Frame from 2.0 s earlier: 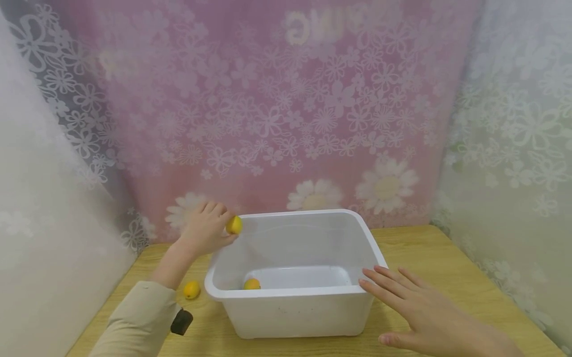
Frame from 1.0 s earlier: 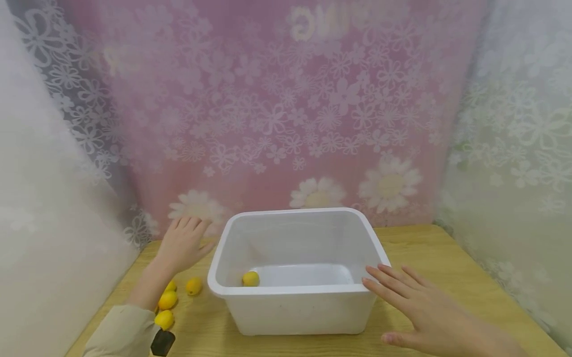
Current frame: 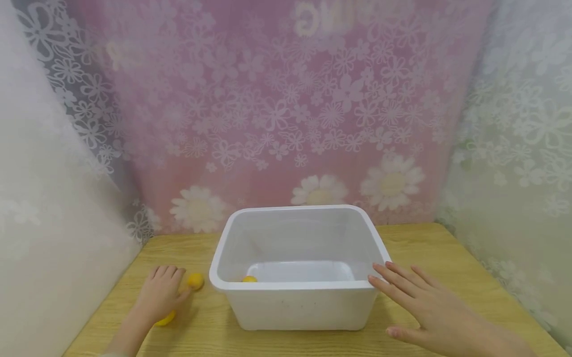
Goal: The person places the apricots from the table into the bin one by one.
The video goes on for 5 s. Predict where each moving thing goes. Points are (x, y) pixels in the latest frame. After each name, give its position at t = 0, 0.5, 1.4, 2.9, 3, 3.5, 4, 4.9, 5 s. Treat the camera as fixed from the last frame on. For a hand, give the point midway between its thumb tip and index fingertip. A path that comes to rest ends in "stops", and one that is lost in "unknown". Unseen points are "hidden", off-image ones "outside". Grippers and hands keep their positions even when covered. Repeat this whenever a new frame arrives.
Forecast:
yellow apricot: (165, 317) (165, 317) (171, 314) (202, 240) (205, 237) (220, 220) (235, 216) (330, 278) (330, 278)
left hand: (195, 279) (179, 308) (181, 312) (210, 241) (213, 237) (231, 220) (245, 218) (242, 219) (235, 221)

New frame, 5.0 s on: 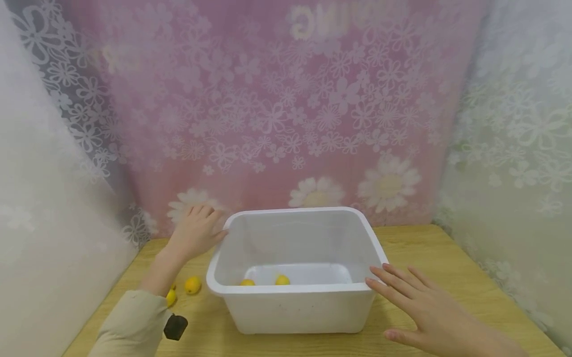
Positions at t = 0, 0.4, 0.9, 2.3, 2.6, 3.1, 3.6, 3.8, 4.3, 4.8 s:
orange-yellow apricot: (193, 285) (193, 285) (193, 285) (194, 284) (193, 286) (185, 277) (181, 264) (181, 259) (185, 246) (194, 231)
left hand: (232, 223) (207, 242) (202, 265) (199, 285) (198, 287) (192, 279) (186, 268) (185, 263) (190, 250) (200, 234)

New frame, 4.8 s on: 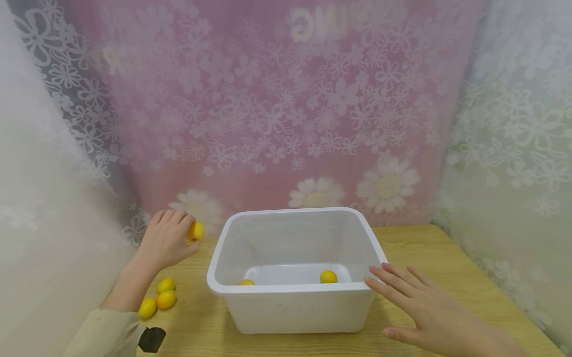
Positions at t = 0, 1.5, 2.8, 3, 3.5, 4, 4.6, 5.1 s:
orange-yellow apricot: (195, 231) (251, 272) stops
yellow apricot: (166, 298) (166, 298) (166, 298) (166, 298) (166, 298) (168, 296) (170, 299) (173, 279)
left hand: (200, 234) (248, 221) (192, 258) (185, 269) (173, 294) (174, 302) (177, 301) (180, 282)

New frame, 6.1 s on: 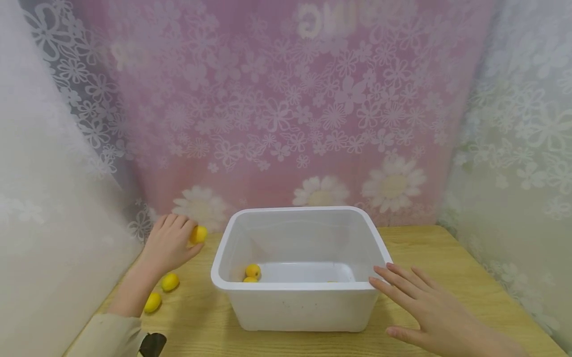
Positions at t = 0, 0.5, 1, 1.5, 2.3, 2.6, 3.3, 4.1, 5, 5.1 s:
yellow apricot: (198, 234) (212, 220) (233, 217) (247, 217) (343, 274) stops
yellow apricot: (153, 302) (153, 302) (153, 302) (153, 302) (153, 302) (153, 302) (153, 302) (153, 301) (165, 287) (167, 283)
left hand: (204, 236) (218, 223) (236, 220) (250, 222) (218, 226) (199, 242) (167, 285) (162, 303) (173, 288) (175, 285)

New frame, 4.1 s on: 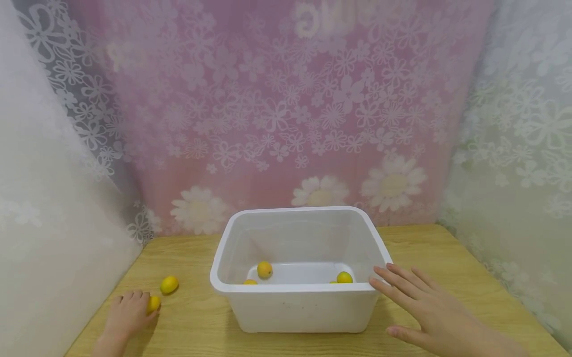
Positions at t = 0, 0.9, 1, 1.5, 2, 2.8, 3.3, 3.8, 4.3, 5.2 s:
yellow apricot: (153, 303) (164, 289) (166, 285) (170, 269) (183, 253) (205, 226) (219, 221) (232, 220) (259, 274) (259, 274)
left hand: (161, 305) (173, 290) (174, 287) (179, 272) (192, 254) (214, 228) (227, 222) (240, 224) (248, 219) (201, 243)

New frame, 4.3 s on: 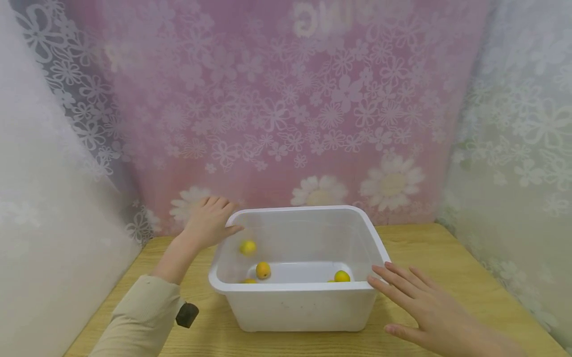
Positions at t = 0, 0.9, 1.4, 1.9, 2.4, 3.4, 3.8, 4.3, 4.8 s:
yellow apricot: (169, 284) (169, 284) (169, 284) (170, 281) (171, 283) (171, 287) (172, 276) (176, 264) (184, 251)
left hand: (246, 218) (200, 243) (184, 265) (179, 275) (180, 282) (179, 287) (181, 277) (184, 264) (190, 252)

